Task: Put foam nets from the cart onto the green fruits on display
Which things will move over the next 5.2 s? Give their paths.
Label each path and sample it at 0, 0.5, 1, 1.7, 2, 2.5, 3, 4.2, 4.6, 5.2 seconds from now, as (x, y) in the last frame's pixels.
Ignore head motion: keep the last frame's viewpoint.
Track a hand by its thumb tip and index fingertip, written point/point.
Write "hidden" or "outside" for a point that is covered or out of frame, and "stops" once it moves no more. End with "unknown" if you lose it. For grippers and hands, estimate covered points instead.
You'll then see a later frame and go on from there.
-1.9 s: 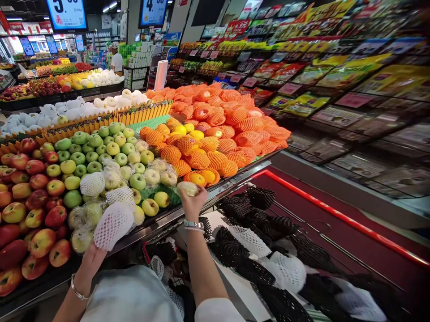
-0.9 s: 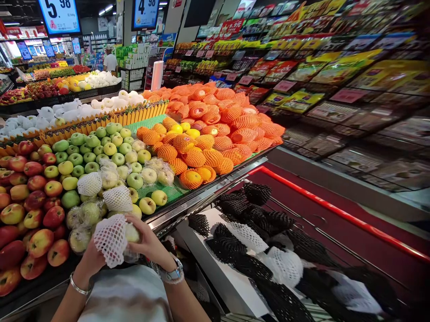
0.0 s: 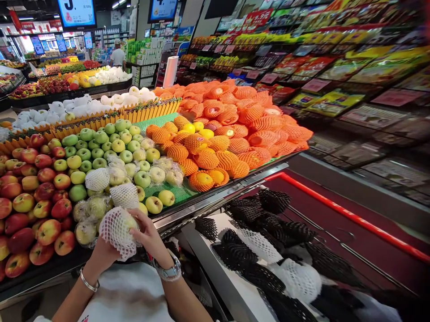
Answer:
white foam net: (118, 232) (107, 228) (115, 229) (112, 234) (106, 234) (103, 232) (103, 228) (100, 228) (102, 229) (99, 227)
plastic-wrapped pale green fruit: (126, 229) (114, 227) (119, 228) (114, 233) (109, 233) (105, 231) (105, 228) (103, 229) (105, 229) (102, 227)
left hand: (128, 245)/(122, 219) (117, 231)/(115, 215) (127, 239)/(123, 217) (120, 237)/(121, 222) (111, 240)/(111, 221) (105, 235)/(100, 218) (99, 230)/(101, 216) (98, 231)/(94, 215) (100, 229)/(94, 214) (98, 228)/(92, 214)
right hand: (126, 229)/(123, 215) (115, 231)/(109, 218) (119, 223)/(121, 221) (115, 234)/(116, 237) (114, 241)/(116, 239) (120, 235)/(128, 238) (116, 231)/(119, 230) (110, 240)/(115, 240) (118, 238)/(122, 241) (113, 242)/(111, 232)

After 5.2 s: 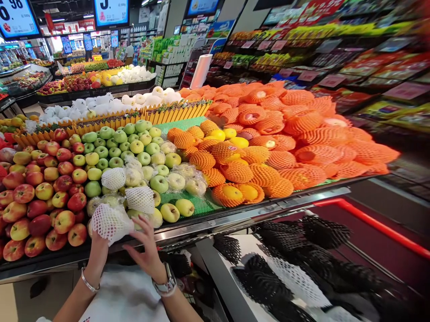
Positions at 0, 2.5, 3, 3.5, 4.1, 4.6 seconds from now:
white foam net: (112, 224) (179, 194) stops
plastic-wrapped pale green fruit: (114, 224) (179, 194) stops
white foam net: hidden hidden (219, 259) (165, 238) (144, 248) (135, 262)
left hand: (112, 225)/(106, 210) (153, 240)/(157, 230) (147, 225)/(153, 223) (160, 226)/(157, 221) (145, 224)/(140, 223) (140, 222)/(138, 216)

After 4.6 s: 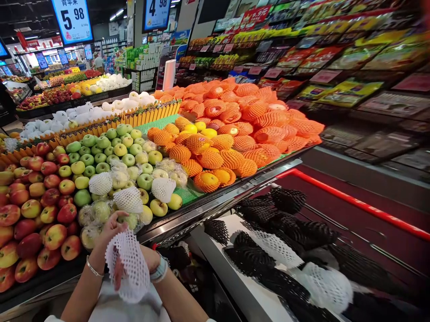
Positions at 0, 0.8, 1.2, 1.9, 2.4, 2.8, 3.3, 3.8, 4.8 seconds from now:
white foam net: (128, 263) (155, 232) (154, 228) (157, 224) (145, 237) (134, 238) (115, 227) (117, 236) (114, 234)
plastic-wrapped pale green fruit: (120, 177) (120, 177) (121, 176) (123, 171) (124, 230) (117, 235) (113, 231) (119, 236) (116, 234)
left hand: (128, 222)/(127, 217) (137, 250)/(143, 247) (120, 187)/(125, 177) (126, 180)/(119, 165) (124, 231)/(126, 212) (124, 246)/(109, 221) (96, 228)/(98, 221) (102, 237)/(105, 227) (97, 235)/(98, 225)

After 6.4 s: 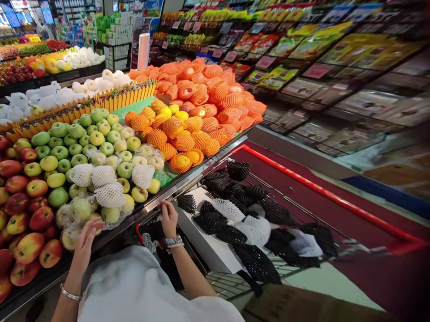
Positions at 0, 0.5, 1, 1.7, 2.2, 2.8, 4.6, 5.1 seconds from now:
white foam net: hidden hidden (155, 234) (106, 223) (105, 232) (107, 231) (91, 221) (102, 232)
left hand: (94, 227)/(100, 220) (101, 224)/(104, 219) (88, 234)/(94, 227) (92, 224)/(88, 220) (88, 226)/(92, 220) (89, 231)/(80, 226) (100, 248)/(99, 243) (96, 247)/(104, 237)

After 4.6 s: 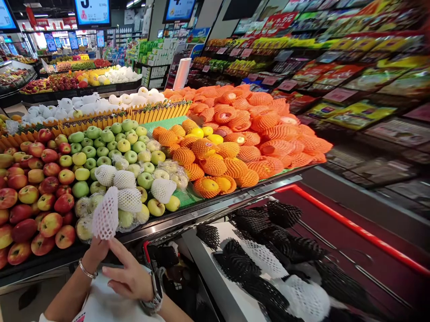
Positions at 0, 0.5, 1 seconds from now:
white foam net: (106, 215) (116, 226) (115, 232)
left hand: (111, 241)/(109, 237) (109, 238)/(116, 233) (119, 247)/(126, 232)
right hand: (110, 282)/(99, 267) (144, 228)/(136, 224) (129, 231)/(124, 235)

